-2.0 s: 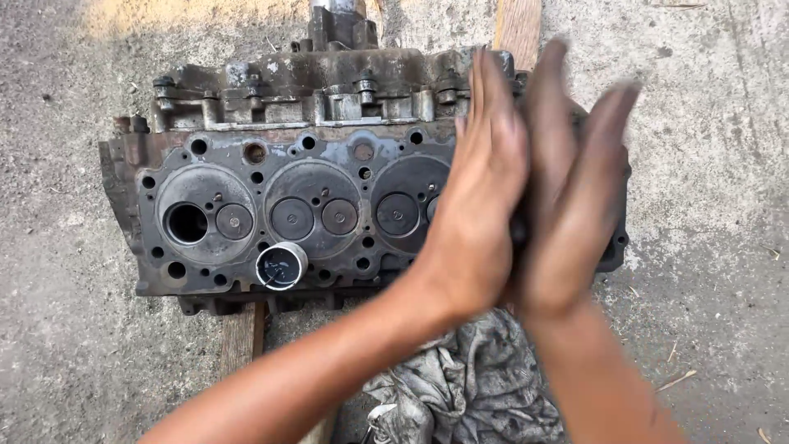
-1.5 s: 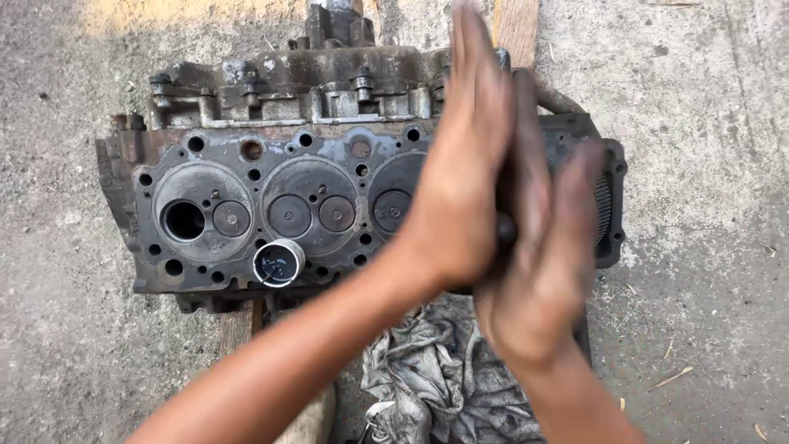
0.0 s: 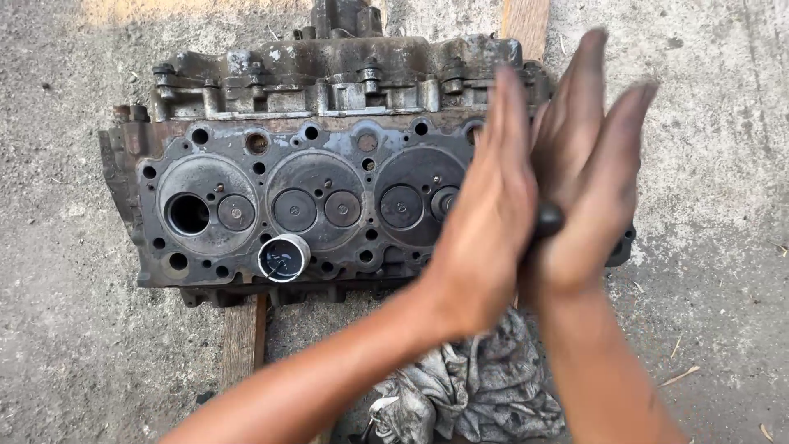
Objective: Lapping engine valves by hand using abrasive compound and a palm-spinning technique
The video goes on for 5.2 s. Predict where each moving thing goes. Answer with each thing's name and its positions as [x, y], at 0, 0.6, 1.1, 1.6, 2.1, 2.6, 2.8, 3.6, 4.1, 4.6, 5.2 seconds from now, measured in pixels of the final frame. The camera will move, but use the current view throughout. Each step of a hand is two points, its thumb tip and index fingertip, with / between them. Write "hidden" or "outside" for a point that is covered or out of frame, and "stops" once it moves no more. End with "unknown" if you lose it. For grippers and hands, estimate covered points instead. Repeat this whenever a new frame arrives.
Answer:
dark wooden-handled valve lapping tool: [538, 218] [476, 198] [472, 217] [472, 217] [472, 217] [472, 217] [472, 217] [496, 195] [494, 187] stops
thin compound applicator stick: [274, 268] [274, 268] [274, 268] [295, 268] [314, 268] [340, 262] [405, 261] hidden hidden hidden hidden
left hand: [517, 174]/[509, 80] [434, 60]/outside [349, 326]/[373, 306] [390, 390]/[374, 361] [388, 383]/[370, 344] [370, 369]/[348, 385] [332, 299]/[338, 285] [474, 211]/[490, 174] [488, 208]/[494, 166] [474, 210]/[496, 163] [482, 208]/[493, 165]
right hand: [602, 104]/[554, 31] [516, 201]/[484, 111] [623, 351]/[591, 316] [292, 272]/[300, 265] [338, 277]/[339, 268] [365, 277]/[369, 272] [425, 280]/[426, 273] [473, 268]/[485, 255] [470, 256]/[476, 248] [469, 262]/[475, 246] [478, 262]/[485, 247]

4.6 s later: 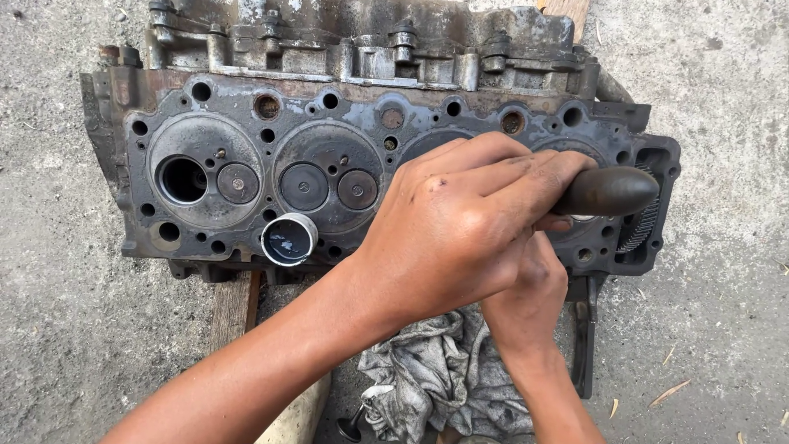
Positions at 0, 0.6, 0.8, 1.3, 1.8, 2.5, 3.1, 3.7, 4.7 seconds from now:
left hand: [529, 209]/[577, 159] [539, 209]/[575, 161] [543, 211]/[571, 164] [544, 206]/[570, 158] [543, 206]/[574, 160] [548, 205]/[572, 153] [556, 210]/[578, 153] [555, 202]/[574, 154] [551, 201]/[566, 151]
right hand: [483, 254]/[492, 237] [491, 254]/[502, 239] [499, 251]/[509, 249] [493, 249]/[500, 233] [492, 253]/[501, 238] [516, 249]/[530, 259] [499, 246]/[513, 251] [489, 247]/[500, 237] [517, 234]/[531, 255]

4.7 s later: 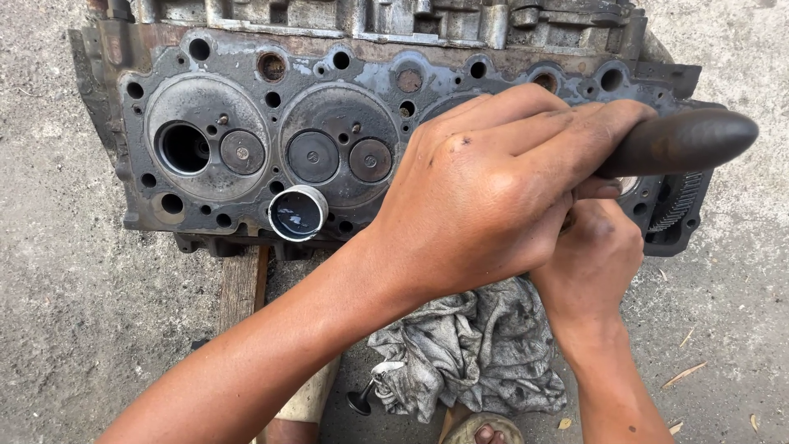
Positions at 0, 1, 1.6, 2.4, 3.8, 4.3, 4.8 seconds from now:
dark wooden-handled valve lapping tool: [644, 146] [639, 143] [637, 139] [630, 131] [652, 159] [627, 168] hidden
left hand: [602, 172]/[635, 109] [600, 166]/[633, 105] [585, 166]/[628, 102] [572, 162]/[620, 96] outside [707, 196]/outside [753, 211]/[718, 26]
right hand: [542, 209]/[556, 232] [521, 223]/[530, 212] [502, 221]/[519, 210] [479, 281]/[487, 271] unknown

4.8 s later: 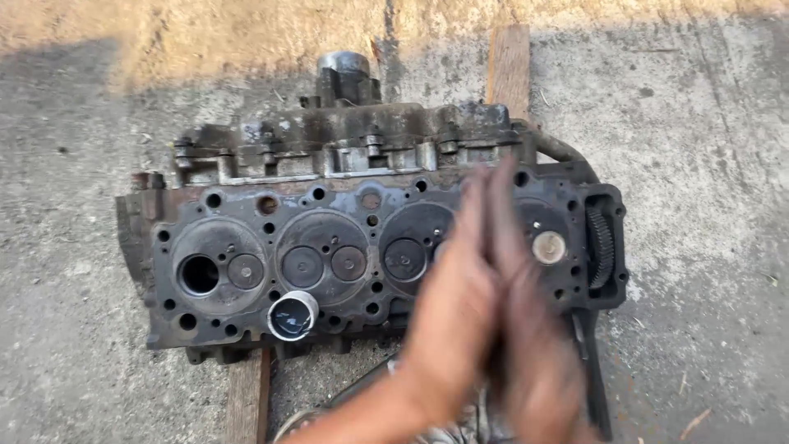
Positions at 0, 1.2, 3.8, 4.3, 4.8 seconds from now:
dark wooden-handled valve lapping tool: hidden [491, 271] [526, 248] [540, 239] [472, 243]
left hand: [498, 287]/[485, 189] [457, 257]/[454, 181] [499, 235]/[491, 164] [534, 243]/[512, 166] [500, 211]/[480, 144]
right hand: [515, 282]/[494, 193] [501, 211]/[463, 153] [517, 189]/[497, 150] [536, 178]/[521, 149] [525, 199]/[487, 151]

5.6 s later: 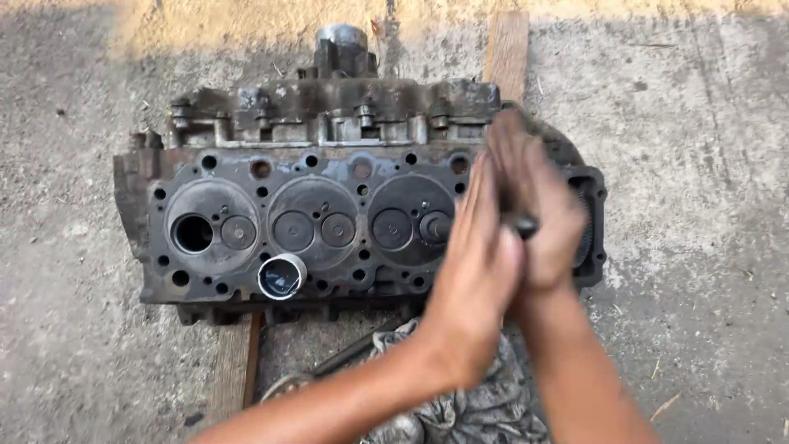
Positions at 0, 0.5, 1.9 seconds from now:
dark wooden-handled valve lapping tool: [510, 227] [433, 237] [423, 235]
left hand: [465, 191]/[453, 128] [453, 221]/[455, 158] [467, 143]/[459, 67]
right hand: [499, 197]/[481, 136] [500, 172]/[474, 119] [551, 205]/[504, 120]

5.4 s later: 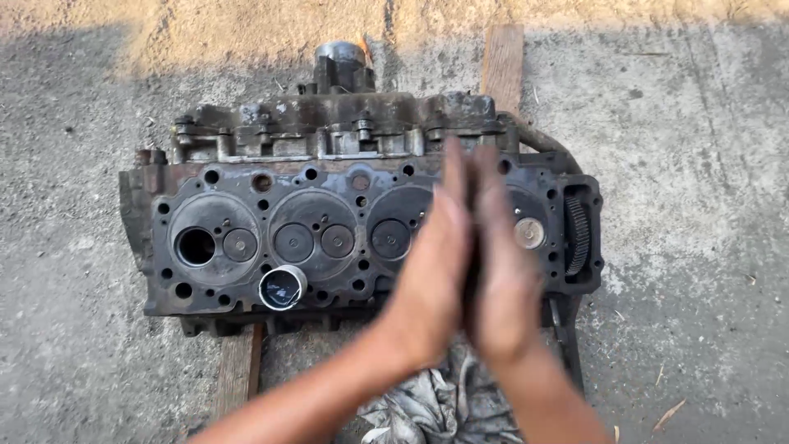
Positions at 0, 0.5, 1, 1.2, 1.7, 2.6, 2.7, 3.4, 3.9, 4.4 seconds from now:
dark wooden-handled valve lapping tool: hidden [494, 255] [470, 250] [461, 248] [486, 217] [449, 262] [464, 260] [439, 256] [486, 264] [488, 276]
left hand: [431, 192]/[444, 128] [494, 267]/[471, 186] [430, 216]/[442, 159] [442, 219]/[445, 152] [451, 236]/[451, 159] [427, 229]/[439, 183] [465, 239]/[451, 207] [422, 218]/[422, 163] [502, 275]/[485, 236] [495, 296]/[479, 232]
right hand: [482, 212]/[469, 161] [516, 209]/[498, 157] [502, 219]/[470, 162] [554, 182]/[522, 136] [495, 186]/[464, 132] [461, 274]/[459, 218] [483, 239]/[455, 203] [446, 250]/[449, 203] [521, 202]/[493, 158] [504, 235]/[485, 185]

